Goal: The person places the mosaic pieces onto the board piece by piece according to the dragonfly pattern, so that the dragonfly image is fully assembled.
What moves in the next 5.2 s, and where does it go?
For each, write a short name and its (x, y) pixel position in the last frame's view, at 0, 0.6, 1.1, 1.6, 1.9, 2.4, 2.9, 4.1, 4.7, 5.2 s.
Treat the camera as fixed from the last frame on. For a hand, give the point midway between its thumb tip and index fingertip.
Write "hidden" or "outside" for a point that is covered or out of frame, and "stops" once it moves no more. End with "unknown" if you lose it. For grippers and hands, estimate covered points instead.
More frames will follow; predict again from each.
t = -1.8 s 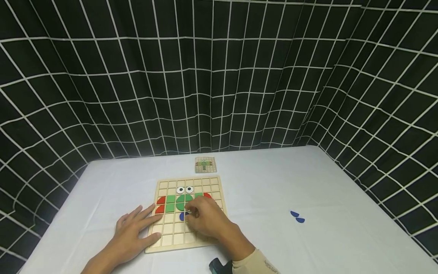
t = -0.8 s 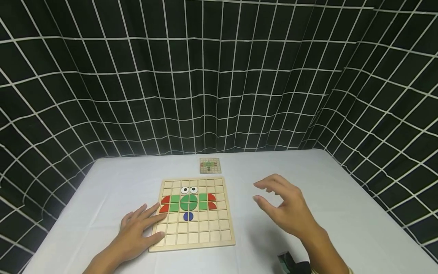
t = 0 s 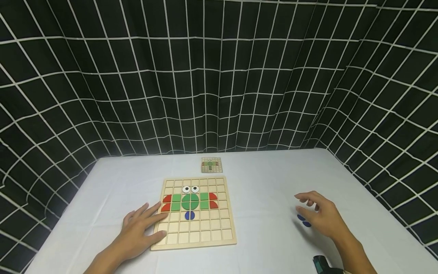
blue semicircle mosaic piece: (301, 218) (296, 218) (293, 218) (293, 219) (294, 218) (293, 217) (294, 210) (228, 198) (199, 207) (188, 218)
right hand: (300, 203) (301, 213) (296, 215) (296, 219) (297, 219) (296, 218) (297, 214) (232, 201) (203, 210) (191, 223)

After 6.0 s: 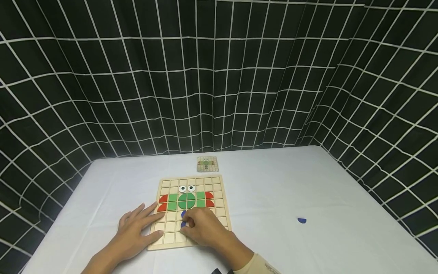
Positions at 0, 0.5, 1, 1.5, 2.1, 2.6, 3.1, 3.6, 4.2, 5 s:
blue semicircle mosaic piece: (302, 221) (302, 221) (302, 221) (302, 221) (302, 221) (302, 221) (302, 221) (301, 218) (301, 215) (299, 206)
right hand: (186, 227) (185, 227) (186, 226) (191, 217) (240, 193) (285, 200) (300, 212) (303, 219) (301, 219) (300, 207)

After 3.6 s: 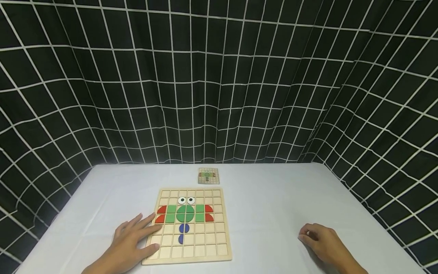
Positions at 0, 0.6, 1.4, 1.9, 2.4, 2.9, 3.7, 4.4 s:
blue semicircle mosaic piece: (304, 237) (303, 234) (302, 224) (288, 218) (269, 213) (246, 209) (210, 214) (193, 224)
right hand: (305, 239) (303, 238) (302, 225) (288, 220) (268, 215) (245, 211) (209, 215) (193, 225)

